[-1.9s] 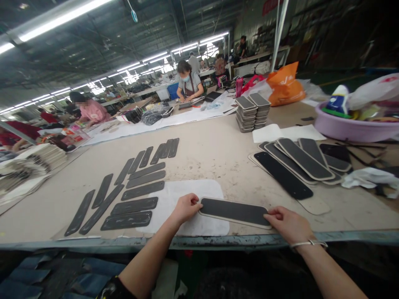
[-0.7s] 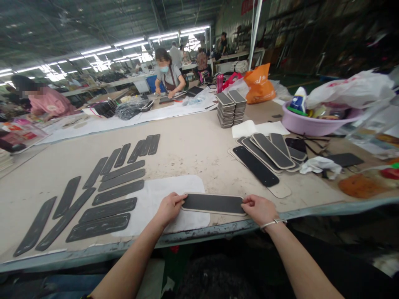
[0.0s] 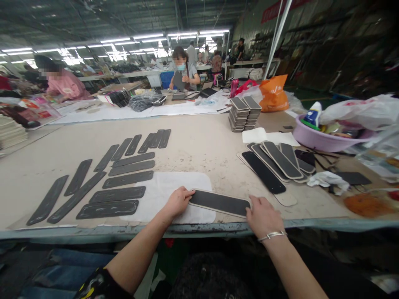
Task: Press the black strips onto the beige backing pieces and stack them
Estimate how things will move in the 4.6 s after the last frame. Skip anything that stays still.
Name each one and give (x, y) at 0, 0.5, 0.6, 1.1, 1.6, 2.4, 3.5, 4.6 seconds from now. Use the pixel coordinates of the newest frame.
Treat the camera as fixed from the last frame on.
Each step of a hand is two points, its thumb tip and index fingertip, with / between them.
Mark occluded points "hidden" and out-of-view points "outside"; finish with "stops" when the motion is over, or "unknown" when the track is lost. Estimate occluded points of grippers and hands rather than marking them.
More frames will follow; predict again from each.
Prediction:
black strip on beige backing: (219, 203) (213, 202) (215, 203) (218, 203) (217, 203) (225, 206) (222, 223) (280, 158)
left hand: (189, 196)/(194, 192) (189, 196)/(194, 192) (189, 195)/(194, 192) (239, 224)/(233, 201) (200, 213)/(197, 195) (207, 223)/(210, 225) (195, 194)/(196, 194) (206, 205)/(207, 207)
right hand: (247, 206)/(247, 195) (209, 215)/(218, 195) (224, 215)/(231, 198) (237, 220)/(239, 202) (234, 216)/(239, 201) (245, 215)/(241, 211) (253, 242)/(245, 240) (268, 188)/(275, 179)

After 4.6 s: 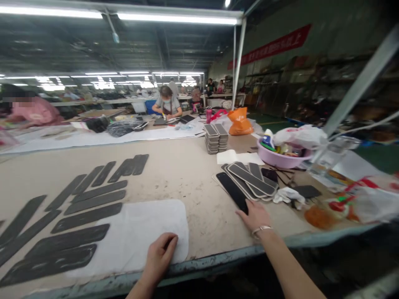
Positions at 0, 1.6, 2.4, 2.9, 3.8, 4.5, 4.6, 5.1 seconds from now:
black strip: (50, 265) (36, 269) (159, 251) (189, 241) (194, 240) stops
beige backing piece with black underside: (234, 191) (198, 242) (190, 252) stops
left hand: (180, 238)/(181, 240) (88, 255)/(89, 259) (106, 262)/(109, 257) (153, 241)/(150, 246) (160, 242)/(159, 247) (160, 240)/(160, 245) (159, 240)/(159, 246) (160, 240)/(156, 242)
right hand: (243, 210)/(249, 200) (216, 238)/(219, 219) (207, 246)/(201, 243) (224, 239)/(226, 237) stops

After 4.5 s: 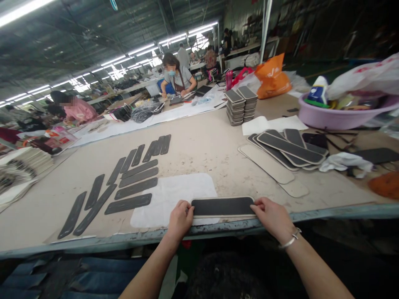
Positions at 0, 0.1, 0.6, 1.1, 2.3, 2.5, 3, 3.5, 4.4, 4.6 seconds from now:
left hand: (191, 207)/(192, 211) (190, 207)/(191, 212) (191, 207)/(188, 208) (192, 214)/(196, 210) (193, 213)/(197, 214) (193, 214)/(197, 214) (194, 213)/(196, 214) (244, 234)/(239, 208) (202, 220)/(202, 201) (200, 219)/(201, 201)
right hand: (254, 206)/(255, 207) (253, 206)/(255, 207) (253, 206)/(255, 208) (253, 206)/(256, 208) (255, 205)/(256, 203) (222, 212)/(224, 194) (229, 221)/(232, 200) (239, 220)/(240, 201) (241, 213)/(248, 196) (219, 226)/(223, 202)

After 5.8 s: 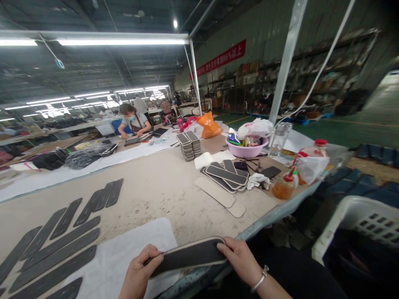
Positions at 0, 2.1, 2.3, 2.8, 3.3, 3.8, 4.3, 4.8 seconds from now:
black strip: (189, 256) (222, 175) stops
beige backing piece with black underside: (189, 249) (222, 175) stops
black strip: (65, 291) outside outside (45, 297) (136, 272) (165, 278) (175, 254) (175, 255)
beige backing piece: (215, 192) (191, 251) (186, 254) (181, 254) (180, 268) stops
left hand: (162, 255)/(159, 263) outside (71, 298)/outside outside (72, 296)/(83, 294) outside (143, 276)/(140, 287) (147, 275)/(146, 285)
right hand: (219, 245)/(222, 257) (205, 233)/(206, 225) (202, 233)/(203, 225) (203, 233)/(204, 221) (193, 247)/(188, 247) (208, 250)/(204, 246) (207, 226)/(208, 225) (206, 229)/(210, 228)

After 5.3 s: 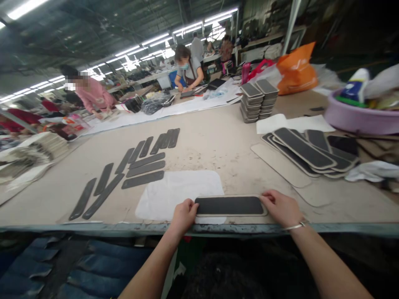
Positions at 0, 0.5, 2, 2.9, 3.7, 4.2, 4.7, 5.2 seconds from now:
black strip: (229, 205) (226, 205) (247, 203) (260, 190) (360, 151) (247, 199) (232, 204) (232, 200)
beige backing piece: (229, 215) (229, 215) (240, 212) (238, 202) (245, 202) (233, 211) stops
left hand: (196, 205)/(195, 210) (199, 204)/(196, 211) (244, 192)/(238, 197) (248, 173)/(245, 176) (334, 125)/(313, 135) (212, 190)/(214, 193) (197, 201)/(195, 206) (203, 197)/(201, 203)
right hand: (261, 197)/(263, 198) (261, 203)/(262, 197) (270, 210)/(260, 196) (203, 232)/(212, 209) (226, 222)/(219, 209) (307, 212)/(286, 210) (274, 207)/(272, 205) (267, 199)/(271, 201)

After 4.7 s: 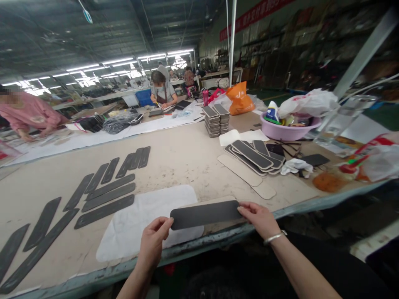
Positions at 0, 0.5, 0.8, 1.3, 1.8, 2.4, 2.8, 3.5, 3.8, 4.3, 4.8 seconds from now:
left hand: (172, 220)/(171, 226) (180, 214)/(178, 222) (179, 216)/(179, 222) (178, 216)/(178, 223) (179, 216)/(177, 222) (179, 217)/(175, 224) (176, 217)/(173, 217) (176, 220)/(175, 219) (175, 221)/(175, 219) (177, 223)/(182, 220) (177, 223)/(183, 221)
right hand: (239, 208)/(239, 207) (235, 202)/(238, 204) (233, 204)/(239, 205) (233, 203)/(238, 204) (234, 203)/(236, 204) (234, 204)/(236, 203) (233, 204)/(237, 204) (234, 204)/(236, 204) (233, 205)/(237, 204) (234, 204)/(237, 203) (190, 234)/(192, 210)

